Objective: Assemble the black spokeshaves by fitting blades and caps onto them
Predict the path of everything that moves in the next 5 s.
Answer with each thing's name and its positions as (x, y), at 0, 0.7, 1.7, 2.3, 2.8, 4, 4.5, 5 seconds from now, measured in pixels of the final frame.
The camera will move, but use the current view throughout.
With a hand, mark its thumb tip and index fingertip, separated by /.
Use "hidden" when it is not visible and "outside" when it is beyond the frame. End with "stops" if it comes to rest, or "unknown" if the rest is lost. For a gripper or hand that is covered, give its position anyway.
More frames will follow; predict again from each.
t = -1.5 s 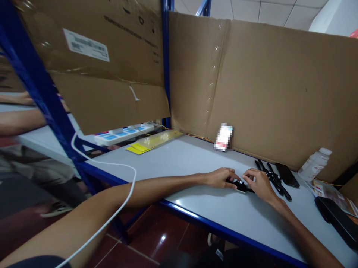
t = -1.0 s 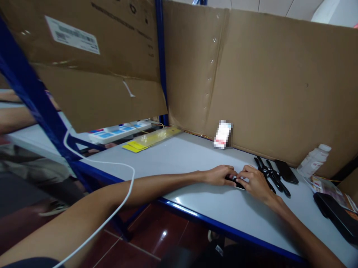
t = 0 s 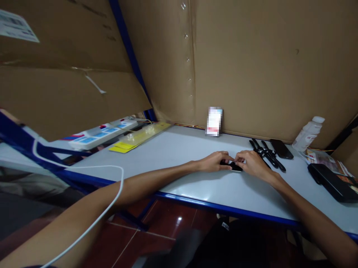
black spokeshave: (234, 165) (235, 165) (234, 166) (234, 165) (234, 165) (233, 163) (235, 165) (227, 153)
black spokeshave: (271, 154) (271, 154) (271, 154) (271, 154) (271, 154) (271, 154) (271, 154) (263, 153)
left hand: (232, 169)/(233, 167) (232, 168)/(233, 163) (232, 169)/(234, 164) (232, 168)/(234, 164) (231, 168)/(232, 164) (232, 166)/(230, 162) (231, 166)/(230, 161) (226, 157)/(225, 151)
right hand: (232, 162)/(234, 160) (234, 160)/(236, 156) (234, 163)/(235, 158) (234, 163)/(236, 159) (233, 164)/(235, 159) (234, 164)/(236, 159) (242, 157)/(245, 153) (262, 153)/(265, 148)

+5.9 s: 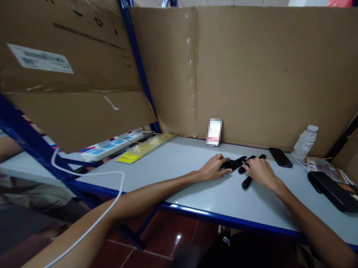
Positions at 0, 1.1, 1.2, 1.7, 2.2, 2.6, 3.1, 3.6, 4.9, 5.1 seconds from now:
black spokeshave: (229, 165) (231, 172) (231, 170) (241, 176) (241, 177) (241, 176) (264, 193) (275, 191) hidden hidden
black spokeshave: (248, 179) (246, 176) (244, 177) (258, 177) (258, 177) (258, 177) (258, 177) (257, 173) hidden hidden
black spokeshave: (243, 168) (242, 167) (242, 168) (257, 169) stops
black spokeshave: (246, 160) (240, 160) (240, 161) (242, 160) (242, 160) (242, 160) (242, 160) (242, 160) (256, 151) (257, 151)
left hand: (231, 170)/(230, 161) (232, 181)/(236, 162) (230, 178)/(236, 160) (231, 171)/(238, 162) (233, 179)/(240, 175) (236, 181)/(239, 172) (256, 195)/(259, 188) (265, 188)/(266, 178) (261, 160)/(260, 155) (264, 159)/(263, 153)
right hand: (243, 168)/(246, 164) (244, 163)/(243, 156) (241, 164)/(240, 157) (252, 165)/(253, 160) (266, 187)/(269, 184) (263, 172)/(266, 169) (257, 163)/(258, 159) unknown

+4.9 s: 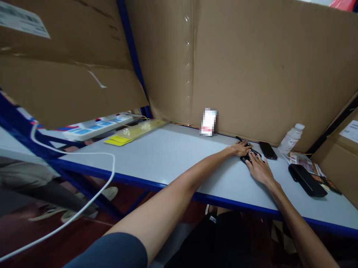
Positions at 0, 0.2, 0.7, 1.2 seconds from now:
black spokeshave: hidden hidden (259, 174) (227, 162)
left hand: (250, 153)/(250, 148) (253, 151)/(253, 147) (232, 152)/(236, 144) (227, 163)/(231, 159)
right hand: (245, 165)/(247, 156) (247, 162)/(249, 155) (270, 202)/(268, 183) (230, 179)/(224, 172)

